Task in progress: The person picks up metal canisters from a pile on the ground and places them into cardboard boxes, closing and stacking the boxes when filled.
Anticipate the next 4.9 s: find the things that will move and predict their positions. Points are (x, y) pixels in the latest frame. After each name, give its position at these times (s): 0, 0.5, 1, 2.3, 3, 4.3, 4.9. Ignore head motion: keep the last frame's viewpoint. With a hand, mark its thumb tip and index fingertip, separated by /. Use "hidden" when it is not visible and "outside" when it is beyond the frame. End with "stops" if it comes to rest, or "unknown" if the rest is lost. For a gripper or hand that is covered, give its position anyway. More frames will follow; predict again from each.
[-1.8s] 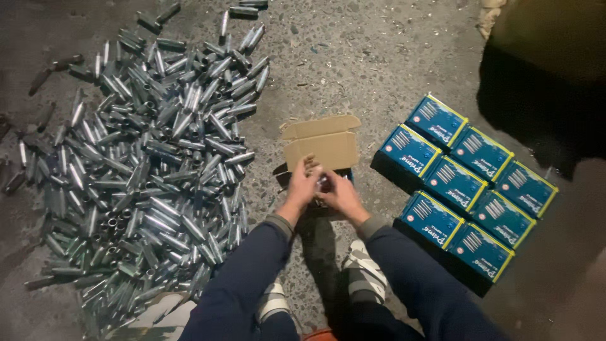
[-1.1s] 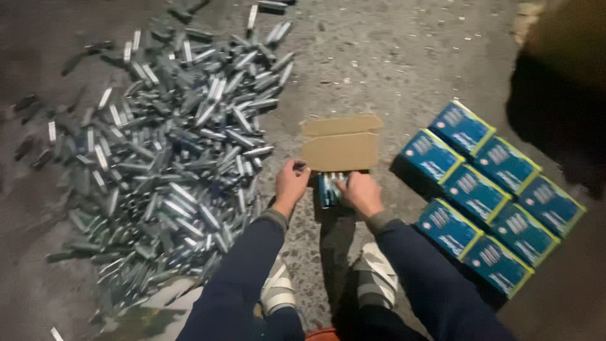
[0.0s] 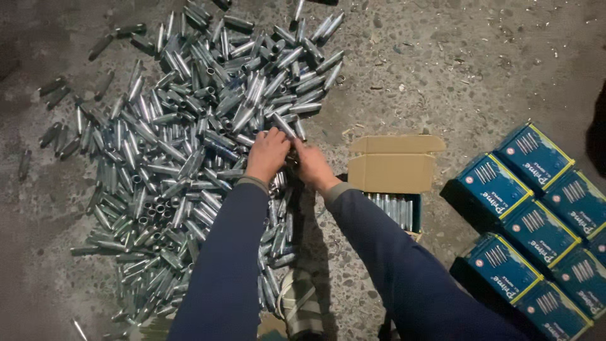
blue cardboard box: (390, 206) (390, 206) (390, 206) (390, 206) (394, 213) (397, 194) (389, 201)
handful of metal canisters: (289, 152) (333, 157) (383, 201) (400, 207) hidden hidden hidden
left hand: (288, 147)/(285, 146) (316, 155)/(318, 148) (380, 205)/(368, 204) (391, 204)/(389, 202) (352, 197)/(343, 178) (403, 232)/(373, 216) (370, 227)/(363, 232)
right hand: (298, 163)/(295, 139) (338, 178)/(343, 141) (390, 209)/(396, 204) (402, 216)/(415, 214) (438, 211)/(430, 193) (410, 187)/(444, 163) (410, 227)/(419, 216)

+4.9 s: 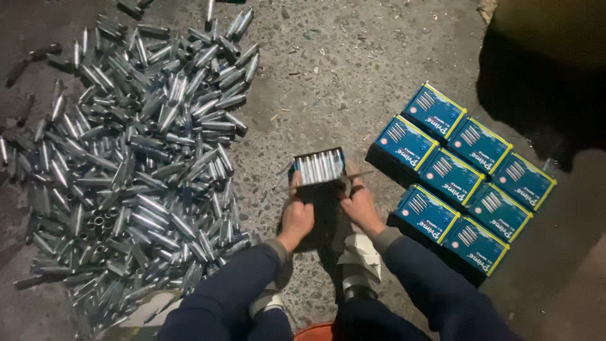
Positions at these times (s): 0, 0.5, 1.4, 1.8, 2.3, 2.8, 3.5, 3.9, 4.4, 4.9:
blue cardboard box: (320, 173) (320, 171) (309, 186) (314, 186) (319, 185) (320, 185) (317, 184) (317, 185) (315, 189) (312, 179)
left hand: (310, 201)/(306, 209) (302, 161)/(297, 167) (283, 204)/(294, 187) (296, 191)/(290, 176) (301, 191)/(288, 179) (297, 199)/(296, 178) (296, 193)/(290, 175) (295, 177)/(290, 167) (316, 207)/(307, 169) (303, 189)/(303, 168)
right hand: (340, 192)/(348, 181) (345, 148)/(348, 153) (333, 192)/(328, 182) (335, 184)/(339, 173) (338, 179)/(345, 172) (341, 191)/(339, 169) (349, 180)/(341, 171) (339, 169)/(339, 166) (335, 171)/(320, 132) (312, 193)/(303, 170)

